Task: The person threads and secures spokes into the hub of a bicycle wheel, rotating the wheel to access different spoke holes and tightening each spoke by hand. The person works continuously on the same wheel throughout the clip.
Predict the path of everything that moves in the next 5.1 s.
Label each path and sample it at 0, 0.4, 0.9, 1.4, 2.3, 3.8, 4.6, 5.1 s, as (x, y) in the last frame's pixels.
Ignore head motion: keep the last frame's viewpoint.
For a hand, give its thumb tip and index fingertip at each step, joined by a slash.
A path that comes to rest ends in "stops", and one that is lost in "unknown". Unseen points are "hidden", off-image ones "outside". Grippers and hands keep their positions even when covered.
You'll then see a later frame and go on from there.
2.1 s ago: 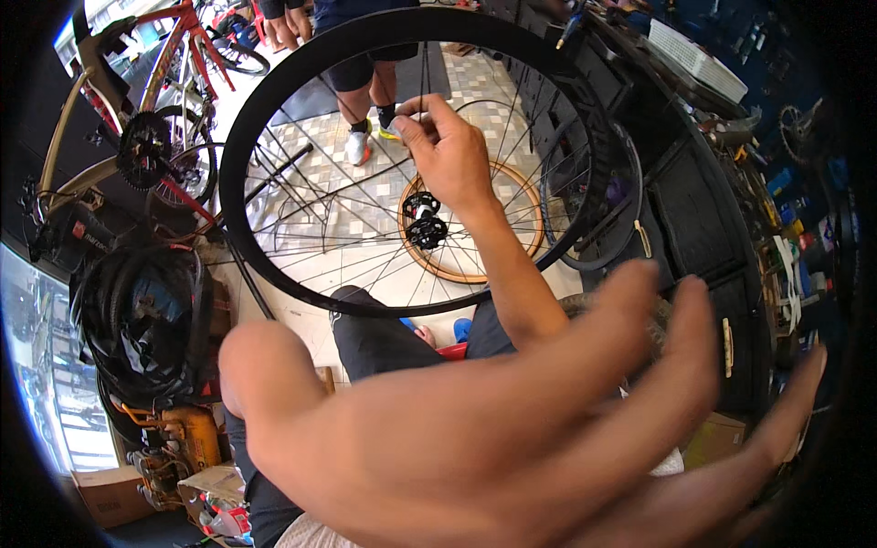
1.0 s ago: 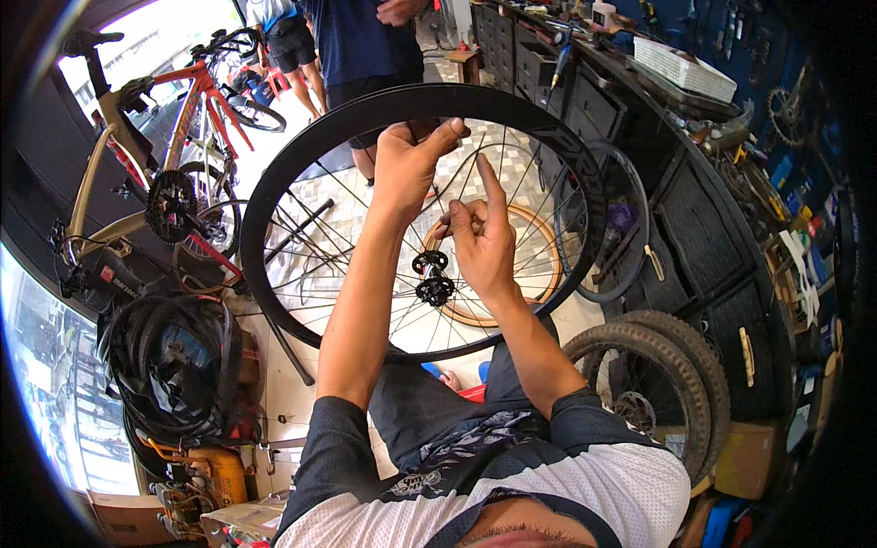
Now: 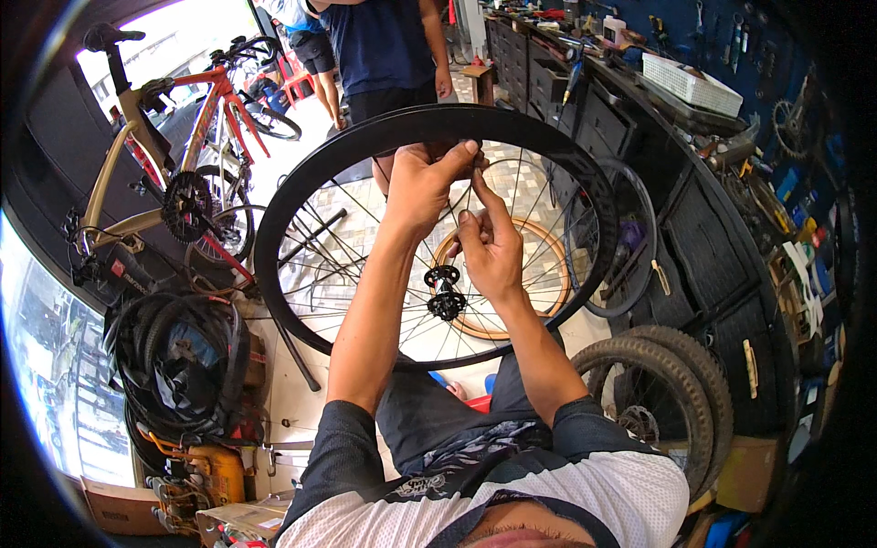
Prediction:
left hand: (472, 145)/(471, 140) (480, 146)/(479, 139) (475, 148)/(479, 138) (475, 149)/(473, 139) (482, 153)/(480, 142) (468, 134)/(475, 136) (365, 119)/(340, 133) (374, 117)/(349, 135)
right hand: (462, 219)/(472, 175) (462, 219)/(472, 174) (462, 221)/(476, 175) (464, 220)/(481, 173) (462, 220)/(478, 174) (460, 207)/(473, 158) (465, 272)/(468, 267) (475, 351)/(474, 347)

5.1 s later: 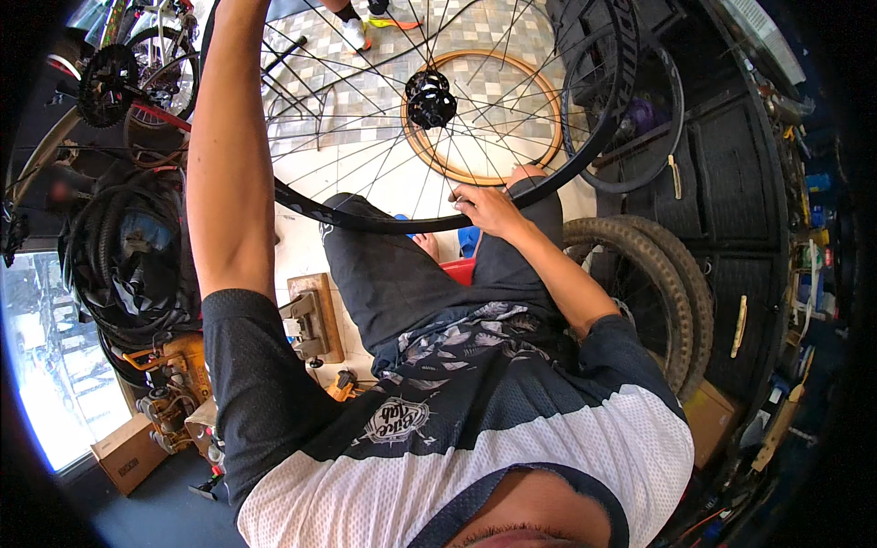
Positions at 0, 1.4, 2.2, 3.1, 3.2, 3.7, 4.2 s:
left hand: outside outside outside outside outside (190, 68)/(180, 76) (398, 131)/(370, 116)
right hand: (459, 206)/(457, 199) (419, 212)/(418, 210) (429, 213)/(430, 205) (634, 143)/(642, 141) (633, 127)/(618, 124) (674, 27)/(652, 28) (676, 29)/(657, 26)

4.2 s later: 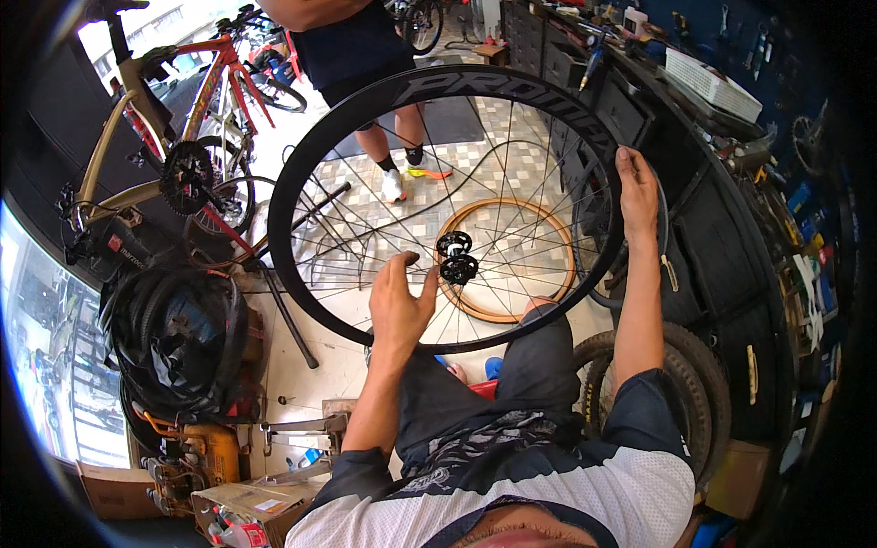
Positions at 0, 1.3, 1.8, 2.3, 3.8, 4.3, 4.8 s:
left hand: (432, 269)/(412, 258) (455, 248)/(446, 234) (454, 241)/(447, 239) (456, 242)/(446, 242) (456, 249)/(447, 241) (465, 254)/(453, 241) (473, 248)/(458, 248)
right hand: (621, 149)/(613, 150) (476, 180)/(476, 175) (458, 173)/(463, 158) (420, 172)/(434, 167) (495, 160)/(505, 152) (483, 174)/(485, 170) (482, 170)/(493, 168)

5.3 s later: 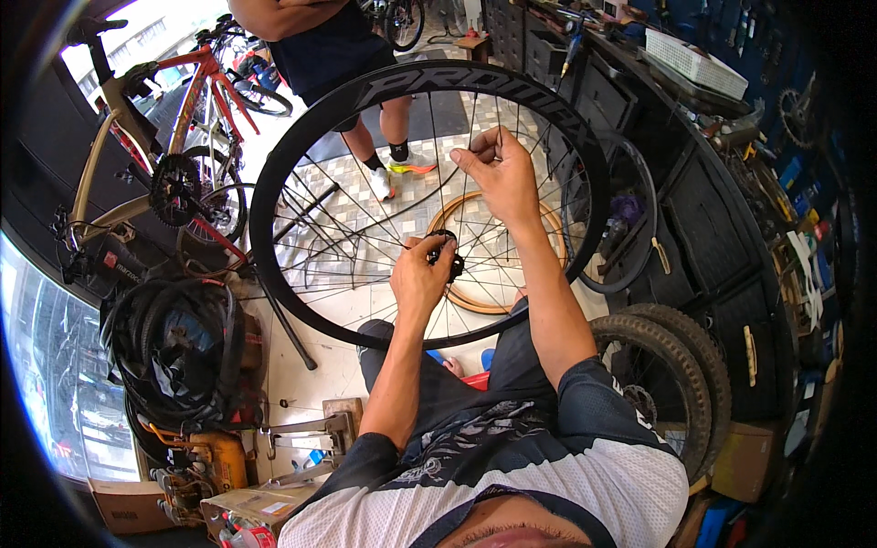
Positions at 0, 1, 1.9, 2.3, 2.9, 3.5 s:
thin black spoke: (465, 164) (462, 166) (495, 172) (483, 263) (486, 311) (485, 340)
left hand: (452, 244)/(440, 241) (421, 252)/(409, 259) (426, 246)/(427, 251) (429, 240)/(434, 246) stops
right hand: (456, 154)/(468, 151) (451, 166)/(454, 156) (507, 146)/(507, 122) (484, 270)/(481, 247) (466, 308)/(461, 289) (464, 309)/(462, 293)

